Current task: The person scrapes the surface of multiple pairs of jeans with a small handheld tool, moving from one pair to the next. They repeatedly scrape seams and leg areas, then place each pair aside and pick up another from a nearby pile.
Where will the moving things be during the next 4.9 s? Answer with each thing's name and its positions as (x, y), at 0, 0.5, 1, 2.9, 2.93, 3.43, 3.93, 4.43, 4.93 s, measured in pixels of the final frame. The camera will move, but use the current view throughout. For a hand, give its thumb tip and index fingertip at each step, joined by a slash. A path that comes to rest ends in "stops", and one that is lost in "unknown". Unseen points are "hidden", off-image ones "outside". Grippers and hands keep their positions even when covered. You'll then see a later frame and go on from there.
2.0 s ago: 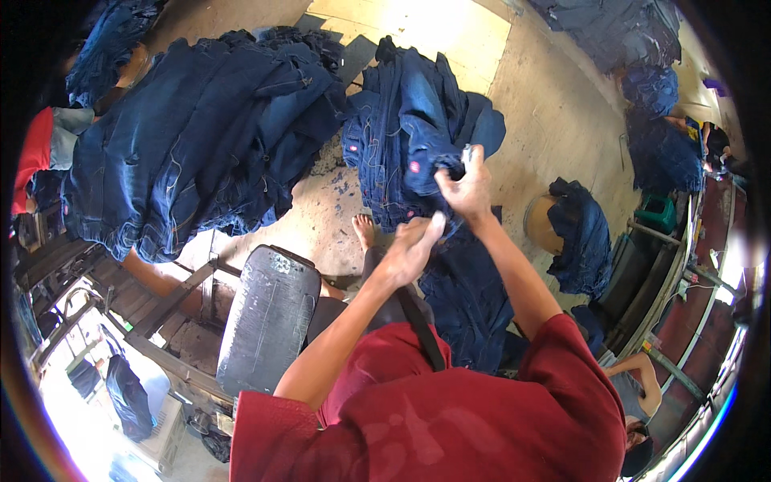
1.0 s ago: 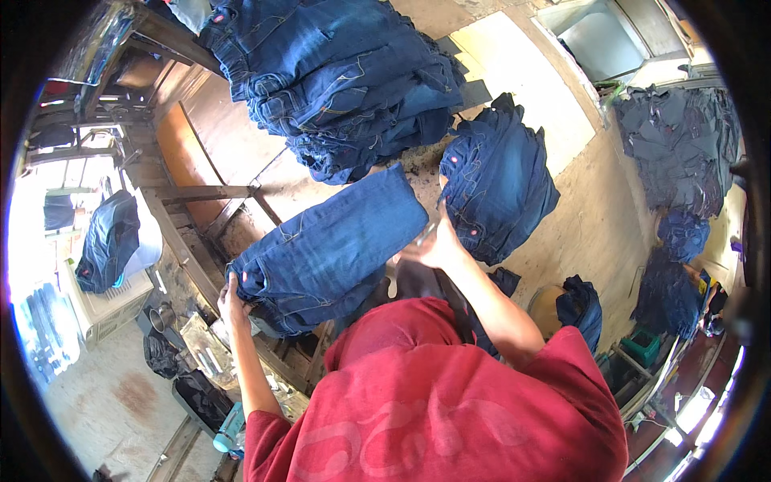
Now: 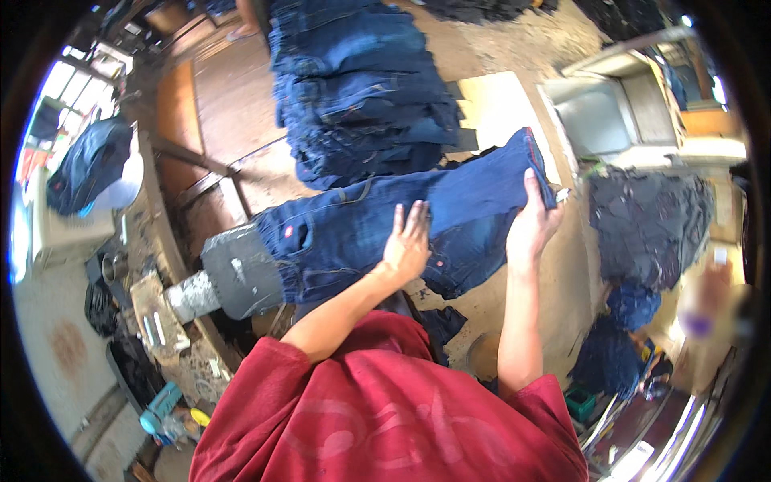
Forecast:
dark blue jeans: (385, 223) (346, 229) (343, 234) (326, 243) (326, 242) (325, 243) (327, 245) stops
small metal scraping blade: (563, 195) (286, 258) (540, 179) (341, 225) (343, 231) (343, 220) (345, 222) (349, 231) (365, 221)
left hand: (428, 252)/(425, 216) (429, 264)/(424, 239) (305, 255)/(290, 220) (367, 172)/(365, 161) stops
right hand: (524, 174)/(529, 186) (290, 256)/(280, 242) (524, 166)/(524, 168) (343, 232)/(344, 232) (344, 235)/(345, 236) (345, 228)/(346, 230) (347, 229)/(349, 233) (350, 230)/(351, 233) (368, 224)/(370, 224)

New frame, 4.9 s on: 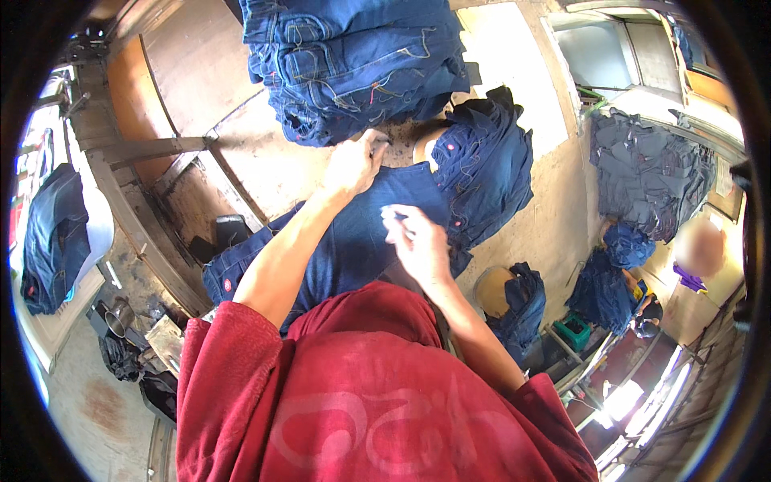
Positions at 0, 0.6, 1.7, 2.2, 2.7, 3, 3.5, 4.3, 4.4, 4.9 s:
dark blue jeans: (355, 237) (338, 250) (320, 241) (324, 240) stops
small metal scraping blade: (394, 216) (471, 183) (298, 259) (292, 251) (295, 250) (296, 251) (300, 255) (303, 255) (301, 249) (303, 248)
left hand: (386, 145)/(378, 136) (285, 255)/(273, 243) (295, 237)/(289, 227) (296, 237)/(288, 229) (296, 235)/(288, 228) stops
right hand: (399, 220)/(399, 218) (451, 172)/(454, 183) (298, 264)/(301, 264) (293, 259)/(292, 253) (296, 259)/(296, 253) (299, 264)/(298, 257) (302, 263)/(302, 257) (302, 261)/(305, 260) stops

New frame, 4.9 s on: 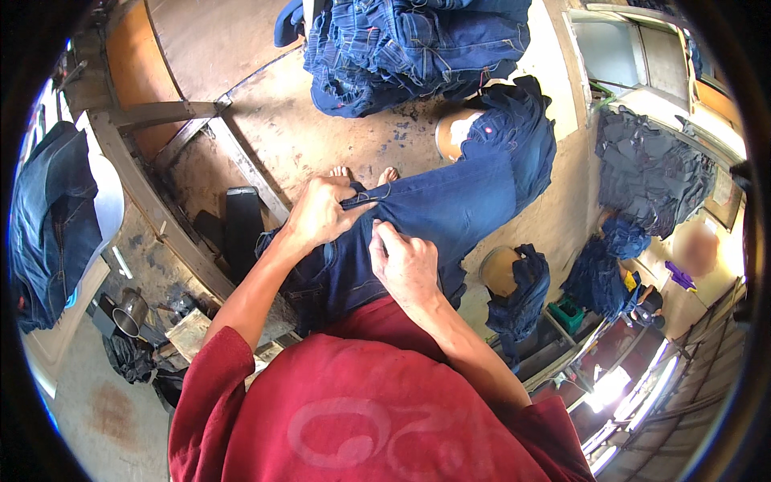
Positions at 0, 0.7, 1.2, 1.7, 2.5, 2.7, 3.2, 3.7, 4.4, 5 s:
dark blue jeans: (405, 217) (403, 221) (402, 224) (405, 219) (407, 219) (405, 221) (387, 236) (384, 225) (394, 234) (393, 234)
small metal scraping blade: (377, 225) (377, 241) (376, 241) (381, 243) (385, 238) (385, 241) (433, 241) (459, 248) (463, 276) (435, 299)
left hand: (367, 207)/(356, 200) (369, 205)/(354, 199) (369, 204)/(355, 199) (368, 205)/(352, 202) (367, 204)/(356, 199) (366, 204)/(355, 198) (321, 251)/(264, 230) (332, 290)/(301, 283) (358, 303)/(365, 290) (360, 307)/(363, 285)
right hand: (376, 235)/(379, 233) (376, 249)/(379, 248) (377, 250)/(379, 247) (380, 248)/(383, 250) (385, 246)/(388, 248) (383, 248)/(388, 251) (432, 248)/(434, 235) (460, 255)/(459, 246) (462, 279)/(460, 269) (439, 303)/(438, 295)

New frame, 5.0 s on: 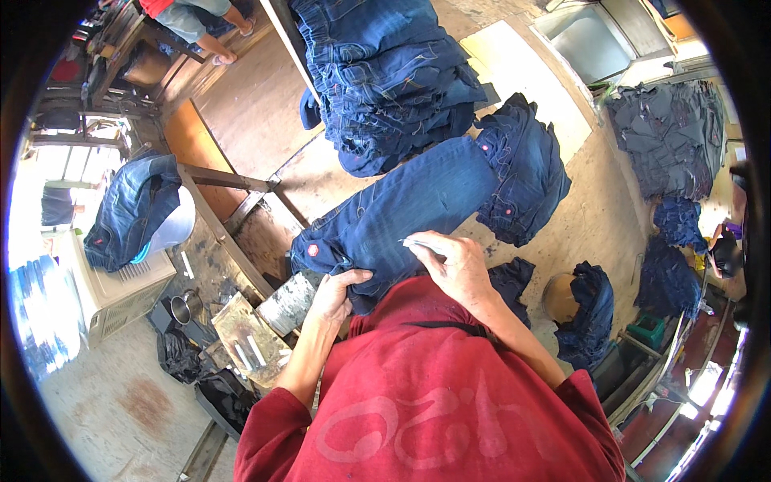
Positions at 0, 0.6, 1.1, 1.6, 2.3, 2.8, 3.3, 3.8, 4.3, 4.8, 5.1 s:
dark blue jeans: (388, 219) (387, 222) (386, 221) (384, 216) (386, 221) (398, 207) stops
small metal scraping blade: (412, 243) (387, 259) (388, 261) (377, 248) (414, 194) (448, 206) (460, 197) stops
left hand: (364, 277)/(367, 260) (367, 279)/(367, 265) (368, 279)/(368, 263) (367, 278)/(368, 264) (342, 262)/(339, 252) (412, 219)/(406, 214) (440, 208)/(434, 205) (429, 216)/(432, 221) (429, 213)/(433, 221) (435, 208)/(436, 215) (431, 222)/(434, 218)
right hand: (417, 247)/(413, 240) (387, 263)/(396, 262) (393, 257)/(400, 256) (381, 247)/(393, 249) (417, 194)/(428, 194) (443, 200)/(447, 195) (458, 195)/(459, 188) (460, 199)/(457, 194) stops

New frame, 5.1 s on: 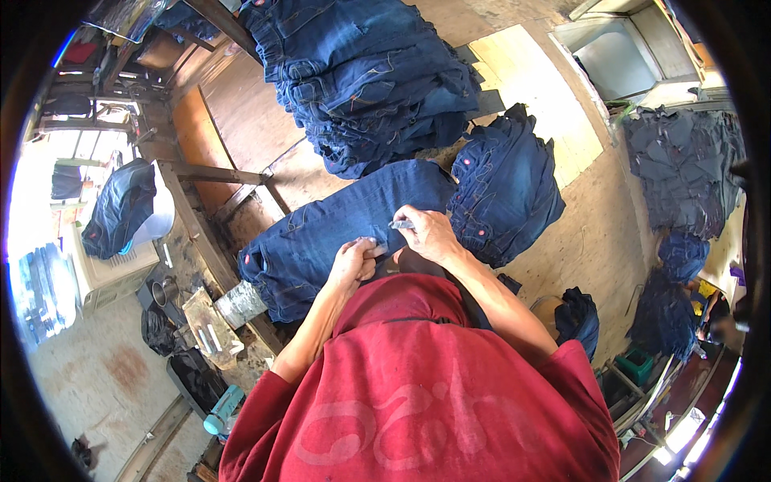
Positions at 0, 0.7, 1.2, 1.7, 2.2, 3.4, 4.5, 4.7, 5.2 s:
dark blue jeans: (340, 231) (340, 231) (349, 234) (392, 202) (417, 184) (324, 243) (327, 231) stops
small metal scraping blade: (401, 224) (422, 199) (465, 159) (499, 128) (423, 233) (389, 249) (336, 256) (328, 235) (334, 241)
left hand: (372, 244)/(378, 240) (365, 251)/(370, 219) (272, 245)/(266, 229) (364, 284)/(343, 283) (376, 166)/(388, 160) (249, 238)/(228, 223) (345, 172)/(333, 188) stops
right hand: (401, 226)/(401, 219) (424, 204)/(429, 204) (453, 198)/(454, 223) (484, 127)/(491, 142) (408, 242)/(426, 227) (387, 255)/(391, 240) (335, 259)/(332, 248) (331, 242)/(328, 237) (337, 248)/(334, 243)

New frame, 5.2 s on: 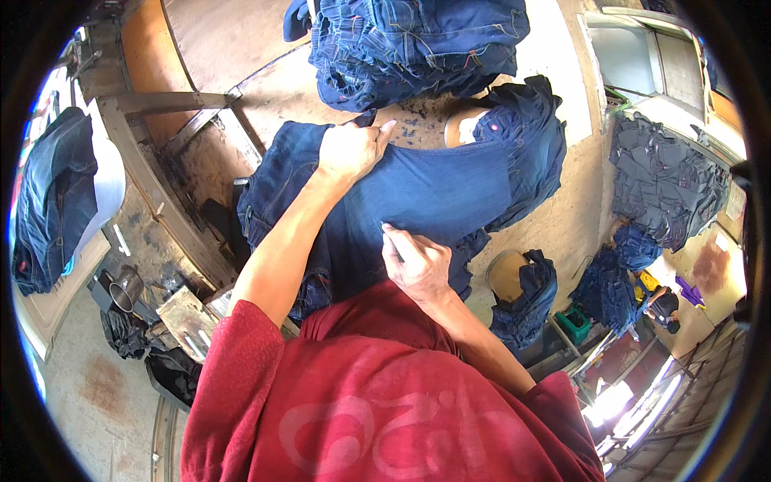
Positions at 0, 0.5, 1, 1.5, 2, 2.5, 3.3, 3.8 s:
dark blue jeans: (371, 211) (371, 211) (371, 211) (375, 211) (374, 212) (379, 213) (376, 226) (379, 240)
small metal scraping blade: (387, 228) (388, 230) (391, 229) (393, 229) (392, 229) (414, 219) (434, 228) (432, 237)
left hand: (394, 128)/(367, 145) (393, 128)/(366, 145) (393, 128)/(366, 145) (392, 129)/(367, 144) (391, 130)/(366, 145) (369, 229)/(353, 219) (408, 254)/(390, 227) (383, 259)/(387, 262)
right hand: (389, 237)/(388, 232) (392, 239)/(392, 237) (393, 240)/(393, 237) (395, 237)/(396, 237) (394, 237)/(394, 238) (397, 231)/(412, 214) (411, 228)/(416, 221) (410, 242)/(415, 236)

